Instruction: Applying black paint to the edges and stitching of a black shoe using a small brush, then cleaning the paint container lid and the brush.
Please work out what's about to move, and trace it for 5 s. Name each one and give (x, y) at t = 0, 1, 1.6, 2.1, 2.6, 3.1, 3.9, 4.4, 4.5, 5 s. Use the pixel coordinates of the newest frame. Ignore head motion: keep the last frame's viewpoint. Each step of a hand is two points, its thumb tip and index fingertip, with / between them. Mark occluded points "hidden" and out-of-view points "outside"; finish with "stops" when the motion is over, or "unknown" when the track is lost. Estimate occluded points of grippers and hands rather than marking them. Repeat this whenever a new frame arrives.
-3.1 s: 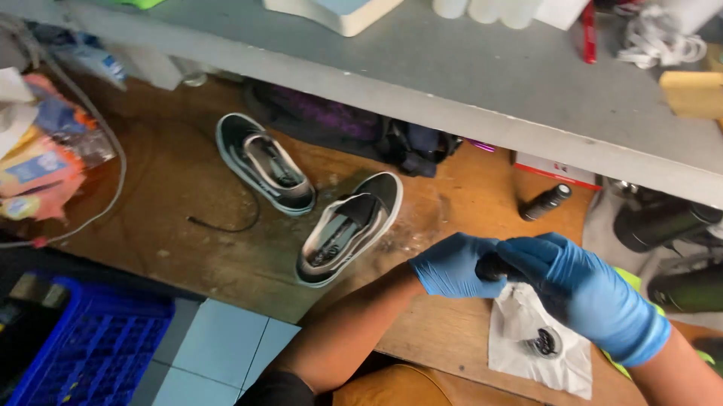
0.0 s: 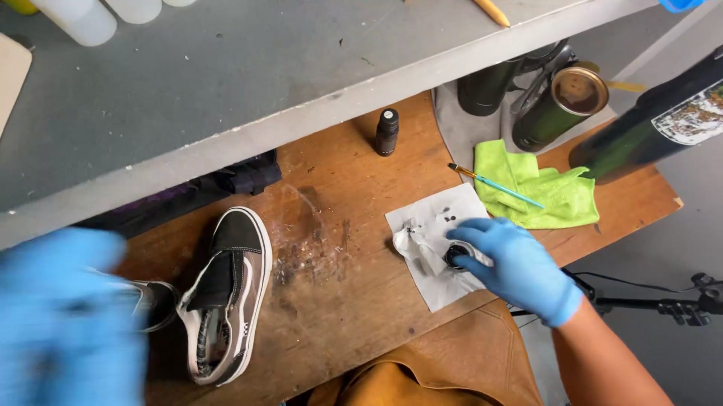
small round paint container lid: (456, 257) (447, 258) (458, 259) (457, 258) (418, 248) (415, 261) (422, 280) (450, 318) (447, 326) (437, 366)
paint-spotted white tissue sheet: (441, 239) (441, 239) (441, 239) (446, 230) (454, 270) (453, 267) (435, 278) (454, 310) (453, 323) (439, 357)
small crumpled white tissue: (416, 246) (455, 254) (468, 262) (465, 262) (422, 246) (420, 261) hidden hidden hidden hidden
left hand: (130, 302)/(109, 232) (446, 283)/(442, 242) (457, 270)/(459, 254) (462, 274)/(455, 222) (425, 261)/(410, 213) (426, 275)/(399, 226) (445, 302)/(402, 244) (469, 334)/(426, 281) (469, 344)/(422, 290) (454, 375)/(415, 346)
right hand: (453, 261)/(446, 235) (476, 261)/(461, 262) (497, 272)/(505, 248) (484, 267)/(478, 261) (487, 269)/(474, 255) (477, 284)/(468, 265) (460, 313)/(432, 304) (469, 317)/(453, 319) (481, 352)/(448, 340) outside/(439, 401)

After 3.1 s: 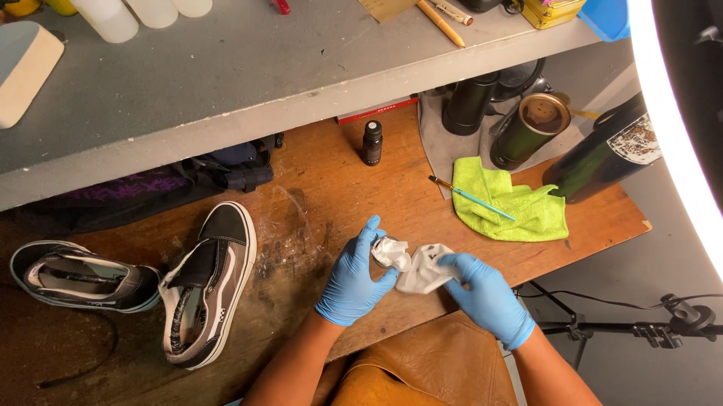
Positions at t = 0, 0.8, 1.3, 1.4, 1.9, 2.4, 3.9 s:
small round paint container lid: (386, 253) (389, 267) (409, 299) (406, 306) (394, 341) (380, 252) outside
paint-spotted white tissue sheet: (427, 268) (402, 267) (417, 297) (413, 305) (399, 340) (379, 260) outside
small blue-handled paintbrush: (471, 198) (471, 198) (471, 198) (471, 198) (471, 198) (494, 218) (221, 227)
small dark bottle with white-topped cap: (372, 142) (372, 142) (372, 142) (372, 142) (372, 142) (372, 142) (161, 264)
left hand: (397, 267)/(373, 219) (410, 290)/(373, 231) (427, 315)/(387, 259) (425, 324)/(383, 267) (411, 354)/(373, 318) (388, 270)/(362, 226) outside
right hand: (446, 283)/(439, 264) (420, 295)/(394, 285) (427, 298)/(411, 298) (432, 326)/(402, 312) (405, 388)/(390, 367) (513, 230)/(525, 244) (178, 235)/(165, 261)

